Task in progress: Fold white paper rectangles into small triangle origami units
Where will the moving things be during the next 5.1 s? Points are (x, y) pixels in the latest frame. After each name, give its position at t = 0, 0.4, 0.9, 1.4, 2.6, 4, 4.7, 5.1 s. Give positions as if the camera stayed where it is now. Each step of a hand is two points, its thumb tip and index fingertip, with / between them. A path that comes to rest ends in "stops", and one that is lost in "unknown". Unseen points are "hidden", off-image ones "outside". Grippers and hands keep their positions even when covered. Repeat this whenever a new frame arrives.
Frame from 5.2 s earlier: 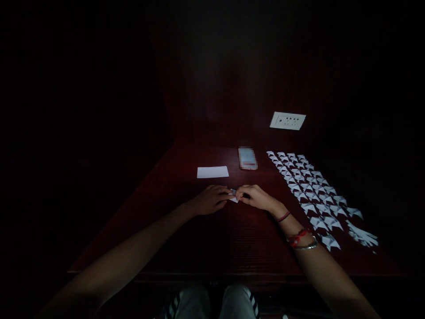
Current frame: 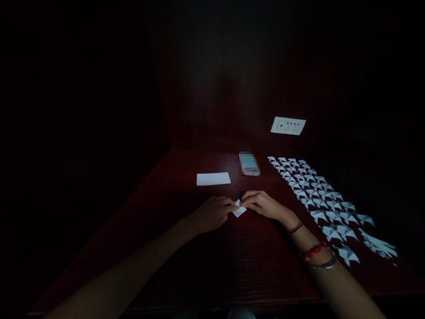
left hand: (226, 214)/(240, 209) (219, 211)/(239, 208) (220, 209)/(238, 209) (224, 209)/(236, 209) (230, 214)/(239, 208) stops
right hand: (245, 206)/(239, 208) (247, 210)/(236, 210) (249, 211)/(239, 213) (249, 207)/(237, 206) (242, 200)/(238, 197) (241, 200)/(240, 199) stops

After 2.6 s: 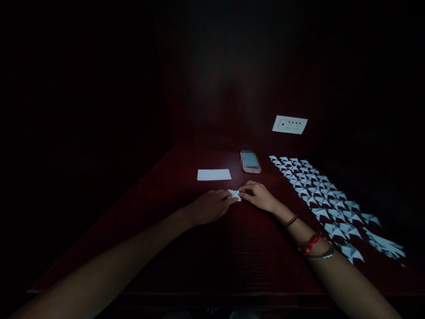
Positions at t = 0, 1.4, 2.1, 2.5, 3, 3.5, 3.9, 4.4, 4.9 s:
right hand: (242, 194)/(238, 192) (241, 195)/(240, 194) (241, 192)/(241, 194) (241, 194)/(241, 196) (241, 197)/(239, 198) (245, 199)/(238, 203) (246, 200)/(237, 203) (248, 201)/(237, 202) (247, 199)/(235, 198)

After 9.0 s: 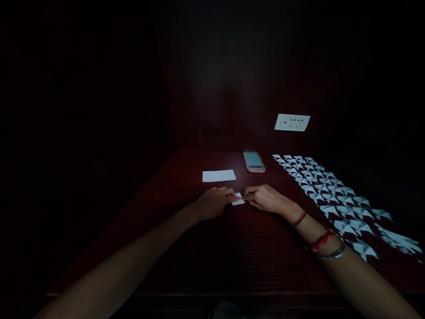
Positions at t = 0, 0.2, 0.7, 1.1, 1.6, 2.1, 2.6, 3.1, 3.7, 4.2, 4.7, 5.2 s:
left hand: (225, 202)/(242, 200) (225, 202)/(241, 200) (226, 202)/(241, 198) (227, 206)/(240, 201) (227, 205)/(240, 201) (228, 207)/(239, 202) (227, 208)/(241, 203) (227, 209)/(240, 203) (225, 198)/(238, 194) (232, 213)/(240, 205) stops

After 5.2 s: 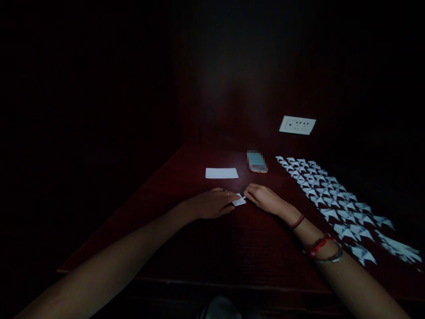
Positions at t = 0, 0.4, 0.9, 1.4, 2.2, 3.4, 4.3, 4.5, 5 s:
right hand: (246, 195)/(246, 197) (245, 195)/(246, 198) (244, 195)/(246, 197) (251, 201)/(242, 202) (246, 200)/(243, 198) (247, 203)/(243, 205) (250, 205)/(241, 206) (253, 202)/(245, 203) (252, 205)/(247, 207)

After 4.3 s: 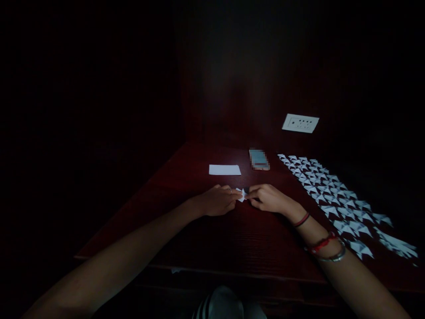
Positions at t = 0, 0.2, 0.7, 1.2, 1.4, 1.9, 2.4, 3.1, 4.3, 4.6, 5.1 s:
left hand: (236, 203)/(246, 197) (236, 202)/(245, 198) (235, 201)/(245, 197) (234, 197)/(243, 198) (231, 200)/(242, 201) (233, 201)/(240, 201) (235, 201)/(239, 198) (239, 192)/(244, 188) (238, 199)/(240, 195) (243, 198)/(241, 190) (239, 191)/(240, 190)
right hand: (253, 201)/(244, 201) (255, 198)/(247, 199) (255, 201)/(250, 203) (251, 203)/(242, 201) (251, 205)/(240, 201) (253, 201)/(246, 199) (247, 202)/(242, 199) (249, 190)/(246, 189) (252, 195)/(247, 192) (249, 189)/(245, 190) (246, 190)/(246, 191)

